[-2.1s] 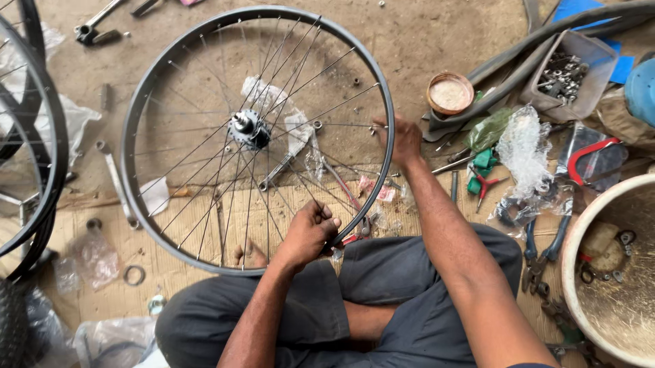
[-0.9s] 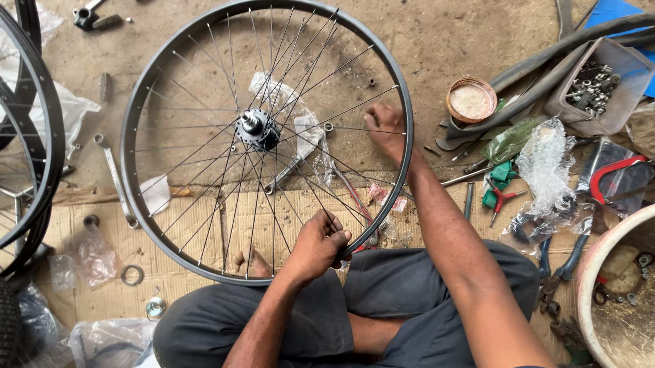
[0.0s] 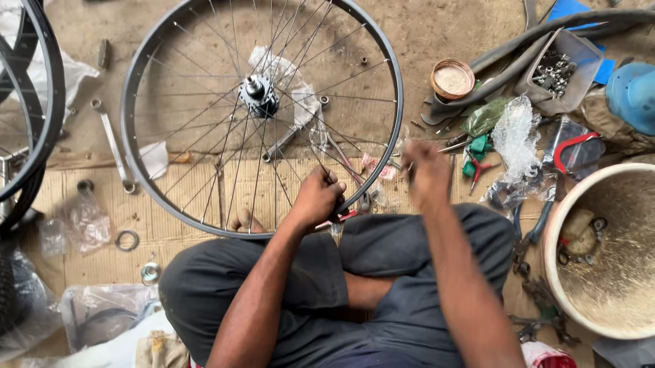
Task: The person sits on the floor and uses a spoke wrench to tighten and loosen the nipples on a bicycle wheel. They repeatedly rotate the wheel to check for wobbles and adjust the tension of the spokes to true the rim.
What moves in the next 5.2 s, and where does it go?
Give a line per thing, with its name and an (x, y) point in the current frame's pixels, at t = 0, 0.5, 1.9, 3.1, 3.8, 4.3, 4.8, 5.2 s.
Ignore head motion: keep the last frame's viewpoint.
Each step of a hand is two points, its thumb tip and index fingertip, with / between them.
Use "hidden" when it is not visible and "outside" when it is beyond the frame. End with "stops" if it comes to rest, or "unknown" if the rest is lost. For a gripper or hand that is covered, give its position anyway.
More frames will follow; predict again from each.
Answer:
dark-rimmed spoked bicycle wheel: (262, 107) (263, 115) (269, 113) (268, 116) (270, 123) stops
left hand: (344, 183)/(335, 181) (347, 187)/(338, 184) (356, 189)/(343, 197) (353, 191)/(339, 196) (349, 200)/(344, 198) (322, 209)/(311, 210) (294, 216)/(291, 229) (324, 205)/(316, 209)
right hand: (405, 148)/(413, 148) (351, 212)/(354, 210) (353, 206)/(357, 201) (354, 205)/(355, 201) (352, 210)/(353, 207) (384, 191)/(383, 186) (394, 187)/(394, 182) (390, 189)/(388, 184)

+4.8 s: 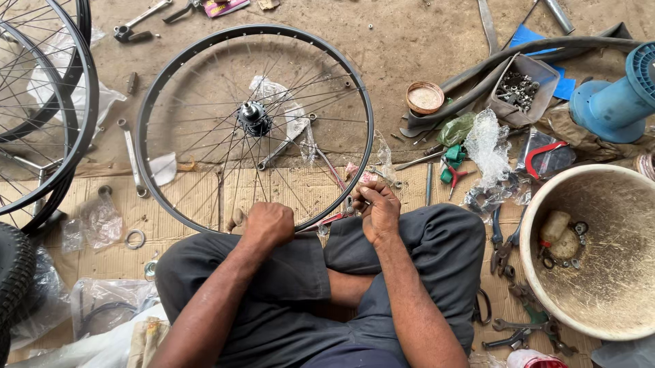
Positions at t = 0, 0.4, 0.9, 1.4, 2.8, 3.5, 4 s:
left hand: (278, 220)/(275, 231) (303, 206)/(297, 212) (326, 194)/(326, 203) stops
right hand: (366, 187)/(366, 184) (362, 190)/(360, 186) (337, 213)/(336, 206) (328, 212)/(330, 208) stops

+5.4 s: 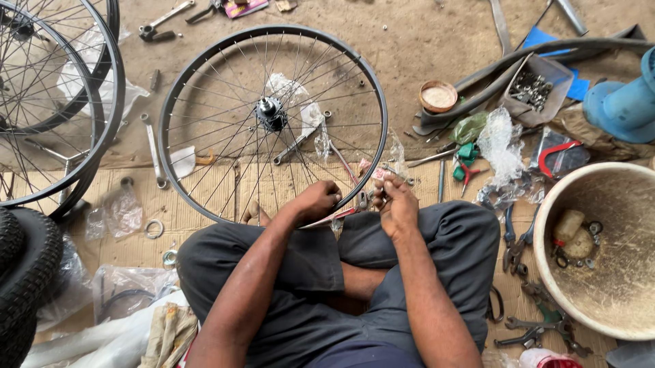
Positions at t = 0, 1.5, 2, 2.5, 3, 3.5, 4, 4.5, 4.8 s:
dark-rimmed spoked bicycle wheel: (273, 127) (263, 118) (256, 120) (263, 119) (269, 120) (261, 118) stops
left hand: (340, 195)/(338, 198) (287, 128)/(277, 128) (275, 98)/(282, 133) (289, 119)/(285, 140) (290, 95)/(294, 113) (289, 106)/(293, 108) (279, 133)/(289, 132) (285, 119)/(288, 120) (277, 146)/(282, 141)
right hand: (389, 183)/(386, 177) (364, 164)/(369, 162) (364, 168)/(370, 166) (363, 168)/(369, 167) (364, 167)/(369, 167) (363, 168)/(368, 167) (358, 169)/(362, 170) stops

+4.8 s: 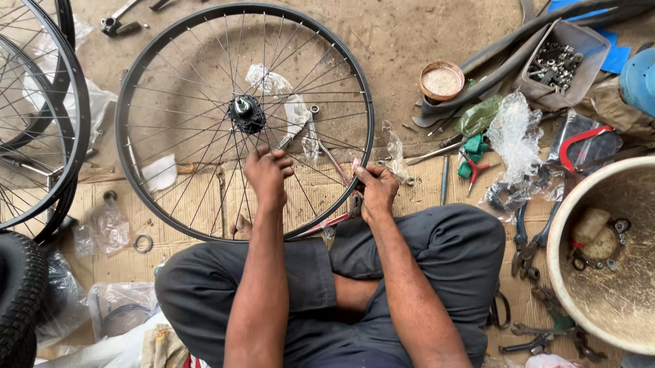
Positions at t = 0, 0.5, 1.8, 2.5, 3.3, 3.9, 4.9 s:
left hand: (268, 153)/(273, 146) (271, 166)/(285, 165) (327, 186)/(322, 190) (326, 186)/(321, 189) (328, 190)/(319, 190) (337, 180)/(333, 183) (335, 186)/(329, 189)
right hand: (359, 168)/(364, 167) (362, 166)/(363, 164) (334, 207)/(336, 203) (332, 207)/(336, 203) (332, 205)/(337, 200) (340, 192)/(345, 188) (341, 197)/(342, 194)

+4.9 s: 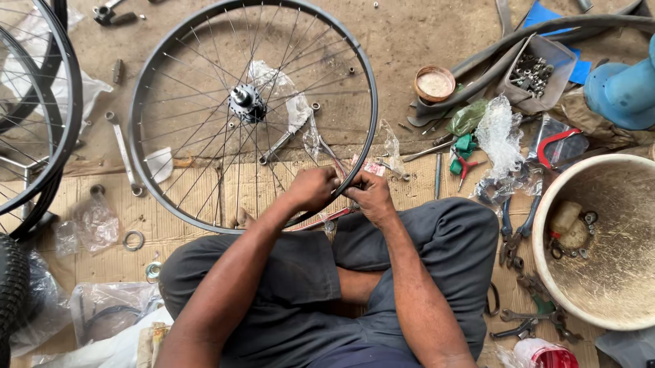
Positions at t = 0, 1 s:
left hand: (340, 179)/(332, 183) (324, 183)/(310, 184)
right hand: (345, 190)/(346, 187) (368, 173)/(367, 170)

